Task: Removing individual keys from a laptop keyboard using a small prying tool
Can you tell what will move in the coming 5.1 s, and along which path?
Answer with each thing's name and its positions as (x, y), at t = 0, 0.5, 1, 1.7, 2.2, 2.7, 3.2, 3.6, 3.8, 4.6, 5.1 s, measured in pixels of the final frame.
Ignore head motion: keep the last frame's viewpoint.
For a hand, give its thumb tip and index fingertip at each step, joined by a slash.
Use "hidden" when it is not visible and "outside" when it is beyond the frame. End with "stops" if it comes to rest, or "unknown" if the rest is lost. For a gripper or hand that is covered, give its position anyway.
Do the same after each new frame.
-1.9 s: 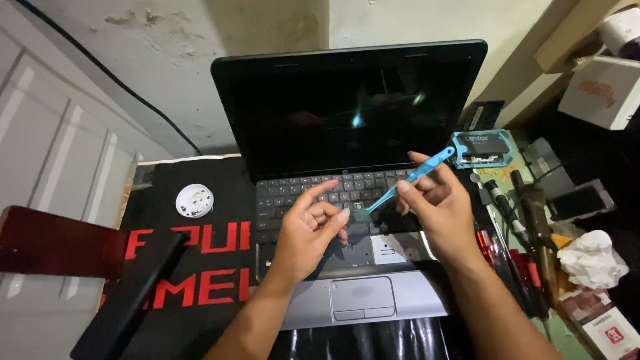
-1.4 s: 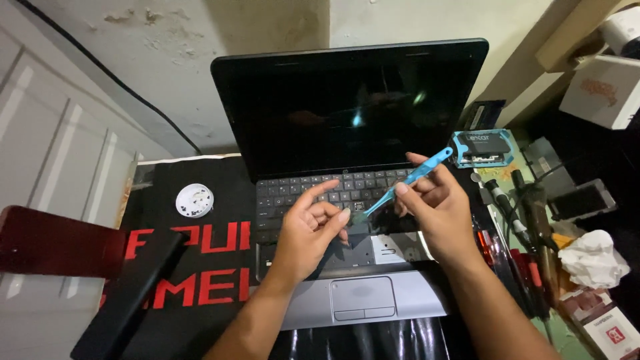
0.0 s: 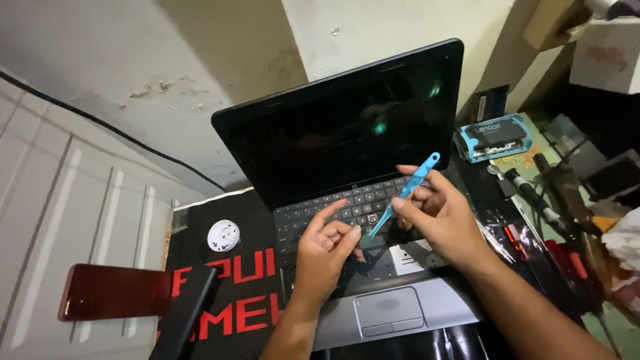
small blue brush tool: (402, 197) (407, 193) (397, 200) (408, 190) (396, 200) (408, 188) (405, 235) (405, 265) (398, 266) (399, 271) (391, 272)
small black keycap: (361, 240) (361, 238) (360, 240) (364, 237) (362, 239) (365, 237) (350, 226) (348, 222) (349, 223) (359, 226) (372, 230)
left hand: (358, 231)/(348, 201) (358, 230)/(347, 199) (358, 231)/(347, 200) (359, 231)/(348, 199) (360, 231)/(350, 201) (359, 232)/(349, 201) (345, 220)/(345, 205) (343, 220)/(346, 210) (343, 221)/(347, 210) (353, 224)/(357, 217) (365, 232)/(361, 212)
right hand: (396, 202)/(396, 168) (400, 196)/(403, 162) (391, 207)/(391, 172) (400, 198)/(402, 163) (392, 206)/(392, 171) (406, 192)/(411, 158) (404, 247)/(388, 216) (415, 277)/(400, 275) (411, 277)/(393, 264) (422, 273)/(409, 270) (380, 239)/(371, 215)

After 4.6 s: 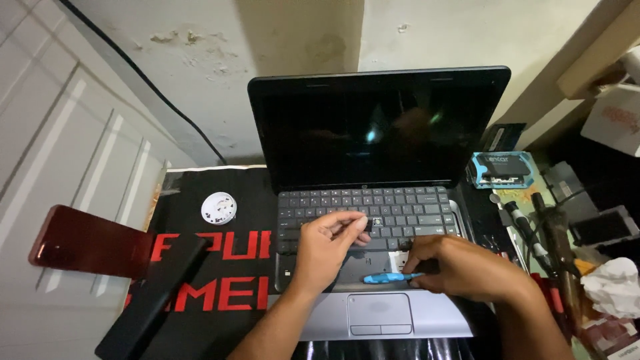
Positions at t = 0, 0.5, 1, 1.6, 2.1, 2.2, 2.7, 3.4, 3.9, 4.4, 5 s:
black laptop keyboard: (365, 219) (365, 219) (365, 219) (365, 219) (365, 219) (365, 217) (363, 215) (369, 214) (378, 198) (370, 191) (408, 216)
small black keycap: (368, 226) (382, 232) (386, 233) (393, 217) (405, 209) (403, 210) (393, 215) (376, 223) (388, 219) (404, 215) hidden
left hand: (363, 223)/(367, 217) (375, 233)/(372, 212) (324, 205)/(332, 205) (288, 205)/(268, 212) (293, 204)/(272, 205) (294, 205)/(274, 206) (290, 191)/(274, 192) (306, 187)/(315, 194) (299, 200)/(334, 178) (313, 195)/(334, 209) (365, 234)/(389, 231)
right hand: (418, 283)/(405, 277) (389, 242)/(385, 218) (393, 236)/(392, 229) (396, 223)/(390, 210) (407, 211)/(407, 203) (432, 199)/(436, 195) (441, 194)/(448, 191) (385, 227)/(382, 225) (395, 224)/(391, 221) (402, 222)/(408, 216) (390, 223)/(394, 218)

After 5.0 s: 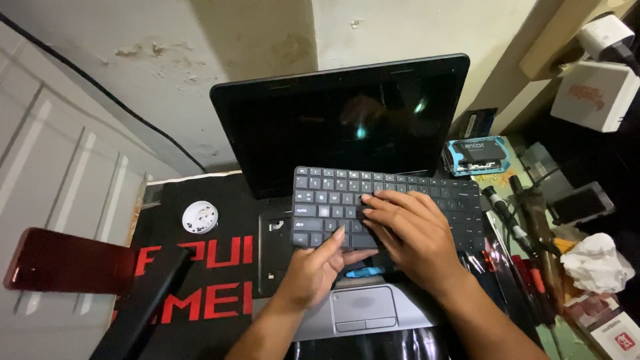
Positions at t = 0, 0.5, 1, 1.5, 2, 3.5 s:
left hand: (344, 233)/(368, 227) (341, 231)/(338, 259) (341, 227)/(363, 229) (338, 226)/(359, 226) (339, 228)/(362, 230) (337, 230)/(359, 241)
right hand: (366, 220)/(368, 214) (366, 223)/(362, 212) (368, 234)/(365, 230) (365, 234)/(363, 231) (367, 234)/(365, 233) (363, 237)/(361, 235)

